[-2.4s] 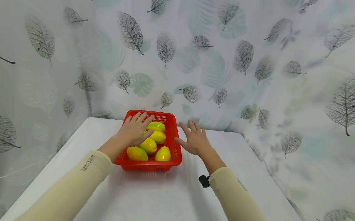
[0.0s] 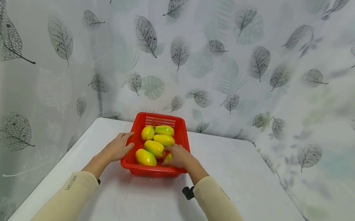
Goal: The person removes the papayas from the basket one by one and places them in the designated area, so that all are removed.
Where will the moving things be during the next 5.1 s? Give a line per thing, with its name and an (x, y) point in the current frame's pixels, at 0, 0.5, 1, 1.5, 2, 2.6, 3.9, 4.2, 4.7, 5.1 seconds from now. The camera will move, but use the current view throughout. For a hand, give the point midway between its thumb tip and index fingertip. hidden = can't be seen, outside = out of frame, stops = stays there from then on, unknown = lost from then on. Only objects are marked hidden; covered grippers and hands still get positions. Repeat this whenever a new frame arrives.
yellow-green papaya: (169, 159) (168, 160) (167, 161) (167, 156) (176, 141) (194, 139) (193, 148) (194, 151) stops
right hand: (164, 159) (165, 162) (165, 163) (165, 157) (173, 143) (191, 139) (191, 149) (192, 152) (190, 154) (190, 153)

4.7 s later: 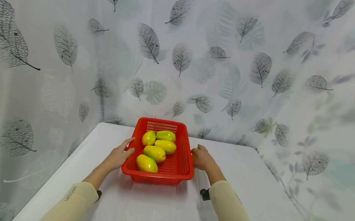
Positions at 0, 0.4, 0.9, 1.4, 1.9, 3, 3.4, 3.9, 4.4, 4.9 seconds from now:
right hand: (192, 159) (191, 159) (192, 161) (193, 154) (186, 140) (155, 149) (151, 153) (149, 159) (149, 161) (148, 164)

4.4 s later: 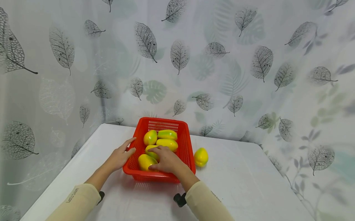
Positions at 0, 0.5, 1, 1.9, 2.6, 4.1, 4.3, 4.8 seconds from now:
yellow-green papaya: (148, 163) (147, 163) (146, 163) (147, 162) (149, 158) (161, 146) (165, 144) (173, 140)
right hand: (150, 161) (149, 164) (149, 165) (150, 164) (151, 159) (163, 146) (166, 144) (175, 140)

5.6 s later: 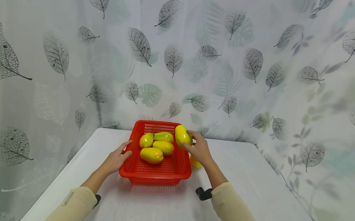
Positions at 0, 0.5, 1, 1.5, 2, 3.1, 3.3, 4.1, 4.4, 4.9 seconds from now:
yellow-green papaya: (184, 137) (190, 137) (197, 140) (205, 143) (209, 145) (213, 152) (214, 153) (212, 156) (211, 158) (211, 160)
right hand: (186, 137) (193, 137) (199, 140) (206, 142) (210, 144) (215, 150) (216, 152) (215, 155) (214, 156) (214, 158)

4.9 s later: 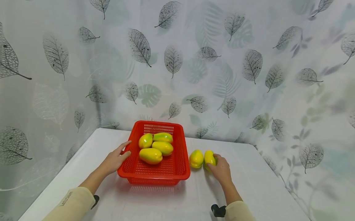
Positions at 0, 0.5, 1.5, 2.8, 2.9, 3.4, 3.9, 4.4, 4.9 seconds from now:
right hand: (213, 159) (213, 159) (212, 158) (200, 150) (199, 150) (192, 147) (184, 145) (173, 143) (165, 143)

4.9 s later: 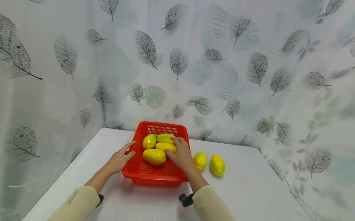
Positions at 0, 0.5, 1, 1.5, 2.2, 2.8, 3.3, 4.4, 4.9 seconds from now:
right hand: (169, 144) (163, 145) (159, 148) (158, 150) (156, 152) (156, 155) (157, 155) (158, 154) (160, 151)

